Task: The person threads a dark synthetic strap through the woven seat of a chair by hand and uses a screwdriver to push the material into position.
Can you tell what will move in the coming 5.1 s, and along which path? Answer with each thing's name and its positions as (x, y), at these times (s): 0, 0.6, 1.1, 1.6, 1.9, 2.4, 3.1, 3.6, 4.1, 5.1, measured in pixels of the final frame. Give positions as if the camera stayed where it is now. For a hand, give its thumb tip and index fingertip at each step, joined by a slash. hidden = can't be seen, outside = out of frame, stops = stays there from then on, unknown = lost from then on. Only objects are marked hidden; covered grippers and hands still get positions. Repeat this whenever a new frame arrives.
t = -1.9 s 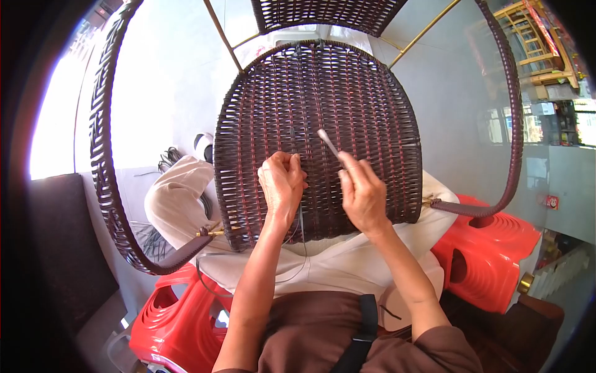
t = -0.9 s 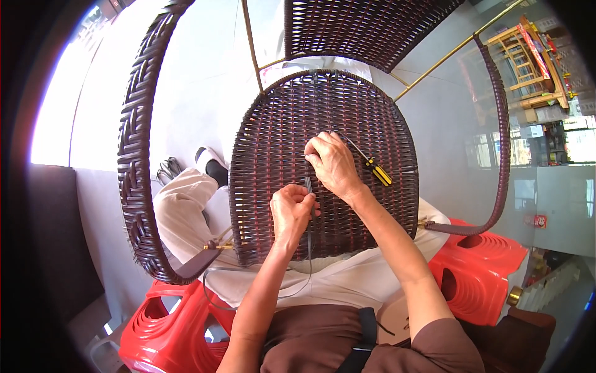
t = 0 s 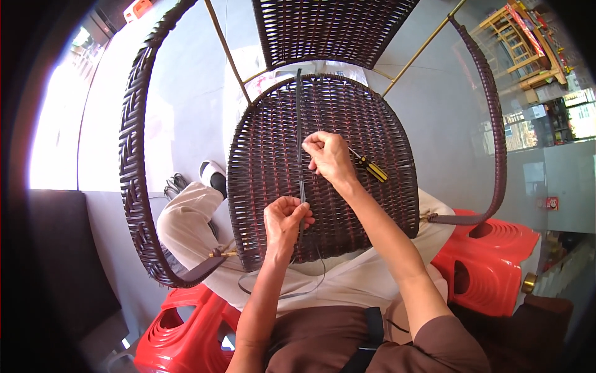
dark synthetic strap: (303, 191) (303, 186) (302, 191) (303, 197) (304, 213) (302, 212) (282, 138) (308, 119) (339, 124) (335, 164)
left hand: (306, 204)/(305, 206) (307, 231)/(302, 232) (299, 238)/(296, 233) (289, 295)/(294, 291) (291, 359)/(311, 344) (257, 343)/(259, 323) (254, 69)/(283, 48) (309, 41)/(323, 40) (267, 94)/(287, 122) (293, 151)/(307, 151)
right hand: (304, 145)/(305, 146) (303, 101)/(302, 106) (321, 139)/(320, 134) (343, 226)/(341, 226) (348, 234)/(346, 234) (321, 188)/(318, 188) (306, 181)/(304, 171) (298, 179)/(298, 176) (338, 159)/(329, 156) (366, 196)/(351, 194)

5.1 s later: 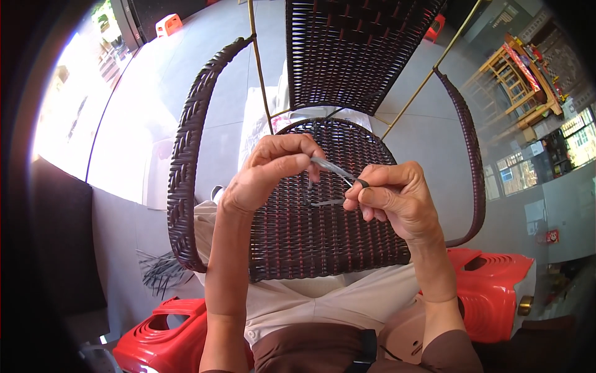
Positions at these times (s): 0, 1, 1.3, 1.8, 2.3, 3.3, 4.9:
dark synthetic strap: (340, 172) (345, 170) (308, 170) (322, 205) (309, 220) (308, 220) (330, 143)
left hand: (313, 161)/(321, 163) (324, 162)/(321, 158) (314, 227)/(312, 199) (279, 290)/(292, 292) (300, 329)/(308, 331) (294, 337)/(301, 337) (312, 234)/(319, 232)
right hand: (360, 192)/(350, 192) (345, 196)/(338, 195) (312, 186)/(308, 182) (337, 157)/(339, 165) (307, 168)/(310, 172) (314, 140)/(315, 141) outside

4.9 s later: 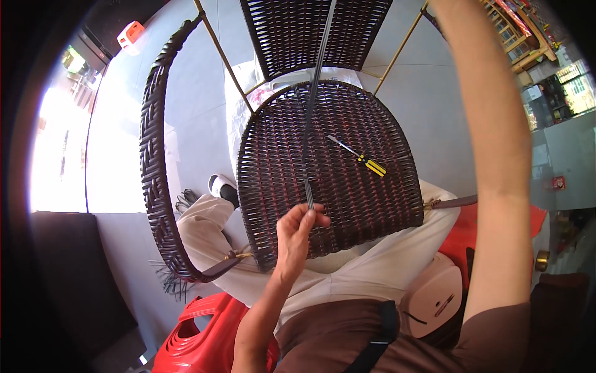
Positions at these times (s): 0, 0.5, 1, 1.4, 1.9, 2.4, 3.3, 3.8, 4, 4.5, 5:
dark synthetic strap: (311, 112) (305, 153) (302, 158) (302, 162) (308, 117) (293, 116) (291, 118) (290, 117) (290, 117) (282, 87) (312, 122)
left hand: (314, 213)/(321, 208) (308, 197)/(314, 194) (307, 199)/(313, 195) (309, 198)/(314, 196) (308, 190)/(308, 194) (309, 185)/(306, 192) (301, 184)/(298, 186) (293, 159)/(288, 152) (300, 150)/(294, 149) (302, 148)/(296, 152) (313, 150)/(310, 147)

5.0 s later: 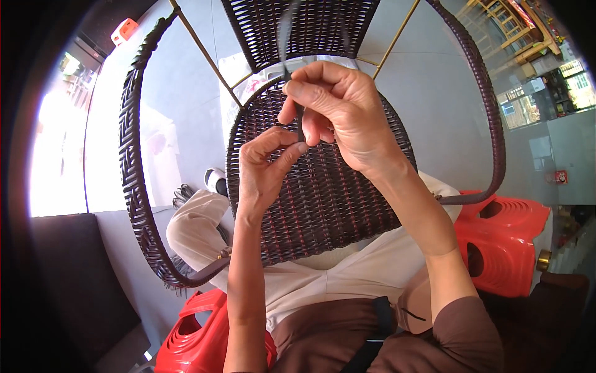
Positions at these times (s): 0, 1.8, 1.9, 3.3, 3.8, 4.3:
dark synthetic strap: (299, 117) (340, 243) (337, 247) (278, 282) (283, 235) (294, 255)
left hand: (303, 146)/(300, 143) (228, 191)/(235, 173) (225, 192)/(234, 176) (254, 131)/(279, 131) (274, 126)/(291, 126) (299, 166)/(299, 166)
right hand: (292, 86)/(286, 90) (337, 217)/(340, 219) (334, 224)/(337, 226) (325, 175)/(319, 162) (293, 211)/(288, 202) (332, 211)/(324, 202)

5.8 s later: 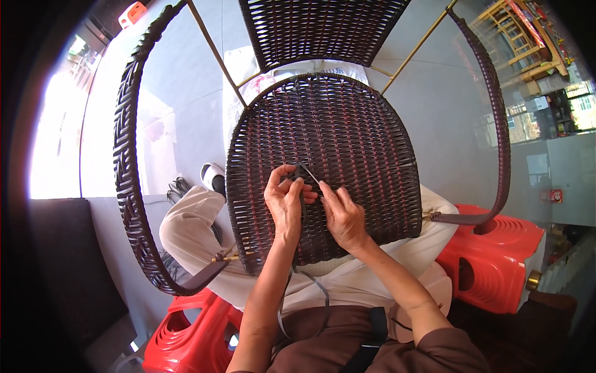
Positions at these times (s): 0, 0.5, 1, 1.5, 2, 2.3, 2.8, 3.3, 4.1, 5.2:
yellow and black screwdriver: (322, 187) (322, 186) (322, 184) (323, 185) (329, 178) (324, 177) (320, 180) (321, 181) (321, 181) (319, 172)
left hand: (301, 178)/(296, 167) (300, 177)/(298, 164) (293, 169)/(290, 170) (293, 166)/(295, 174) (294, 165)/(296, 173) (295, 164)/(295, 172) (295, 164)/(296, 172) (296, 160)/(296, 169) (292, 170)/(293, 173) unknown
right hand: (325, 200)/(323, 182) (325, 199)/(324, 181) (323, 198)/(323, 183) (324, 198)/(322, 184) (331, 192)/(329, 179) (326, 187)/(323, 176) (324, 194)/(322, 179) (325, 195)/(322, 180) (323, 196)/(322, 179) (323, 187)/(322, 172)

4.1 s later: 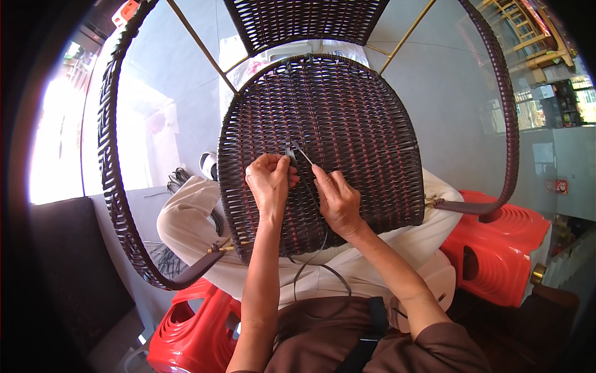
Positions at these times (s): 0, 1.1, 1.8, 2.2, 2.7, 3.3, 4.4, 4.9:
yellow and black screwdriver: (314, 167) (313, 157) (312, 158) (311, 158) (312, 160) (312, 158) (311, 151) (311, 152)
right hand: (319, 182)/(317, 164) (318, 172)/(317, 156) (319, 174)/(316, 157) (319, 175)/(315, 158) (319, 174)/(315, 159) (320, 173)/(317, 159) (320, 166)/(317, 147) (322, 169)/(315, 148)

